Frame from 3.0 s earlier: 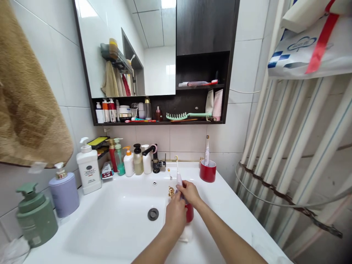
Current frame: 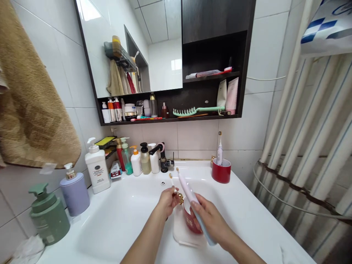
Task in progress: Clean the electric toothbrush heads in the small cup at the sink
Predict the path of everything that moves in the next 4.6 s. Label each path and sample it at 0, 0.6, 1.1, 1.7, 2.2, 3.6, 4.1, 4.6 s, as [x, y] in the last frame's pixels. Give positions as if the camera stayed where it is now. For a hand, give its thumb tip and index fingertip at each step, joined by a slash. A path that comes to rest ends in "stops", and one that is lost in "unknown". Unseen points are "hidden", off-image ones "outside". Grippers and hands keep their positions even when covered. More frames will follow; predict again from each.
pink-to-blue electric toothbrush handle: [195, 206] [217, 193] [211, 195] [184, 221] [187, 218] [187, 219] [186, 221] [187, 217]
white toothbrush head with yellowish bristles: [172, 180] [186, 170] stops
white toothbrush head with yellowish bristles: [178, 172] [177, 170] [176, 169] [165, 179] [160, 180] [165, 180] [165, 177] [167, 175]
left hand: [170, 184]/[173, 184] [186, 166]/[184, 166] [180, 171]/[178, 171] [165, 185]/[166, 186] [165, 183]/[166, 187] [173, 185]/[173, 192] [172, 184]/[175, 191] [172, 183]/[176, 187]
right hand: [194, 203]/[188, 204] [215, 186]/[210, 191] [210, 190]/[204, 187] [186, 229]/[181, 219] [187, 224]/[182, 213] [184, 223]/[180, 213] [184, 221]/[176, 217] [185, 218]/[178, 211]

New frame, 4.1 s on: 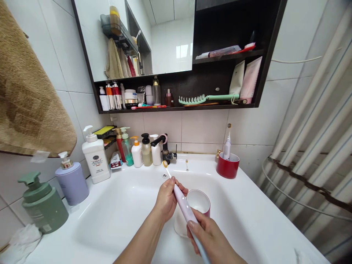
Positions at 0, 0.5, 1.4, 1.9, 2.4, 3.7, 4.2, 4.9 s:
pink-to-blue electric toothbrush handle: [190, 219] [191, 214] [191, 212] [192, 221] [191, 213] [202, 177] [206, 150] [209, 148]
red cup with gold handle: [199, 205] [199, 205] [199, 205] [199, 205] [199, 205] [202, 192] [208, 164] [208, 160]
white toothbrush head with yellowish bristles: [168, 170] [170, 168] [169, 168] [171, 168] [170, 169] [203, 149] [206, 130] [208, 128]
left hand: [175, 177]/[178, 185] [176, 177]/[180, 181] [175, 177]/[179, 180] [177, 179]/[181, 184] [177, 178]/[180, 183] [197, 196]/[202, 193] [206, 166]/[209, 160] [203, 158]/[199, 147]
right hand: [190, 218]/[180, 213] [190, 215]/[182, 206] [189, 218]/[184, 201] [190, 218]/[179, 216] [189, 219]/[184, 202] [200, 174]/[199, 174] [205, 151]/[207, 152] [210, 152]/[211, 143]

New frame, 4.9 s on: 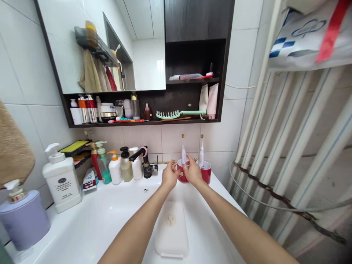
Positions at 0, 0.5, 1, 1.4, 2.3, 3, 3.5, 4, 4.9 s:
Hello Kitty electric toothbrush handle: [201, 159] [201, 159] [201, 159] [201, 159] [176, 198] [167, 209] [187, 252] [184, 252] [166, 232]
red cup with gold handle: [205, 172] [205, 172] [205, 172] [201, 174] [174, 227] [169, 217] stops
white toothbrush head with yellowish bristles: [202, 141] [202, 141] [202, 141] [202, 141] [178, 172] [166, 159] [186, 183] [190, 187] [174, 181]
left hand: [179, 170]/[176, 159] [185, 178]/[167, 146] [159, 185]/[169, 214] [165, 216]/[172, 234] [174, 208]/[169, 192] [169, 205]/[165, 190] [177, 224]/[191, 241] [179, 227]/[190, 254] [154, 209]/[166, 228]
right hand: [185, 164]/[186, 154] [185, 173]/[195, 143] [185, 178]/[184, 199] [202, 172]/[203, 168] [177, 230]/[174, 226] [181, 205]/[176, 195] [187, 200]/[182, 199] [189, 199]/[186, 201] [173, 186]/[173, 187]

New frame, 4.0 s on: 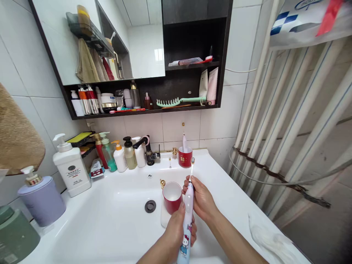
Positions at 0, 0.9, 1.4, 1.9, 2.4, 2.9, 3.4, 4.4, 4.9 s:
Hello Kitty electric toothbrush handle: [187, 222] [170, 207] [177, 202] [180, 205] [188, 215] stops
white toothbrush head with yellowish bristles: [170, 162] [170, 162] [170, 162] [180, 164] [195, 167] [196, 166] [193, 166] [194, 163] [194, 163]
white toothbrush head with yellowish bristles: [192, 167] [176, 165] [167, 160] [164, 163] stops
left hand: [182, 200]/[193, 220] [159, 186]/[171, 201] [160, 183]/[175, 196] [163, 185]/[179, 201] [179, 198]/[192, 215] [178, 197]/[192, 213] [181, 200]/[190, 214] stops
right hand: [191, 176]/[188, 178] [176, 169]/[176, 170] [163, 163]/[165, 162] [172, 163]/[171, 164] [191, 168]/[192, 175] [192, 168]/[192, 175] [189, 169]/[188, 176] stops

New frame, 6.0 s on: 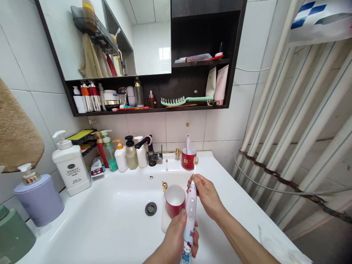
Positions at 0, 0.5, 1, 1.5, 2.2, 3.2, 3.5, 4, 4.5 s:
pink-to-blue electric toothbrush handle: [189, 147] [189, 147] [189, 147] [189, 147] [189, 147] [189, 147] [188, 159] [180, 186] [180, 210]
Hello Kitty electric toothbrush handle: [190, 222] [191, 223] [189, 225] [178, 192] [187, 181] [206, 147] stops
red cup with gold handle: [189, 159] [189, 159] [189, 159] [189, 159] [189, 159] [193, 157] [191, 171] [181, 206] [178, 199]
red cup with gold handle: [175, 200] [175, 200] [175, 200] [175, 208] [189, 205] [208, 162] stops
white toothbrush head with yellowish bristles: [195, 166] [196, 167] [195, 166] [185, 149] [184, 153] [204, 130] stops
white toothbrush head with yellowish bristles: [188, 130] [188, 130] [188, 130] [188, 130] [188, 130] [188, 130] [187, 136] [177, 158] [179, 155]
left hand: [185, 207]/[196, 224] [186, 209]/[197, 226] [184, 207]/[197, 225] [166, 194]/[176, 200] [188, 209]/[190, 203] [195, 160]/[195, 154] [191, 174]/[192, 170] [179, 214]/[184, 204] [173, 195]/[187, 207]
right hand: [193, 175]/[190, 184] [194, 175]/[191, 186] [195, 175]/[190, 184] [176, 187]/[176, 184] [185, 182]/[183, 180] [205, 149]/[204, 151] [205, 149]/[204, 145] [178, 178]/[177, 177] [181, 179]/[175, 181]

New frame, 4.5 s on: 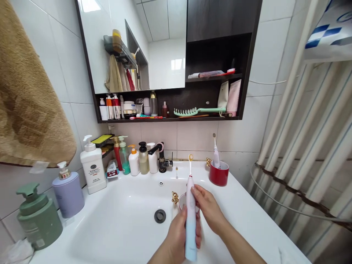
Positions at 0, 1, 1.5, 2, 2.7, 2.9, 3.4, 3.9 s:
pink-to-blue electric toothbrush handle: [191, 219] [200, 229] [201, 229] [202, 230] [199, 230] [199, 230] [183, 216] [191, 209]
white toothbrush head with yellowish bristles: [190, 164] [210, 175] [211, 174] [211, 175] [210, 174] [210, 176] [189, 172] [178, 171]
left hand: [184, 203]/[199, 217] [194, 211]/[208, 235] [193, 213]/[209, 237] [196, 213]/[209, 237] [195, 213]/[205, 231] [194, 212]/[204, 232] [180, 197]/[190, 212] [176, 197]/[193, 212]
right hand: [193, 188]/[187, 189] [208, 182]/[206, 186] [209, 182]/[206, 184] [210, 181]/[206, 184] [207, 182]/[204, 186] [208, 182]/[204, 186] [190, 177]/[192, 180] [178, 171]/[179, 172]

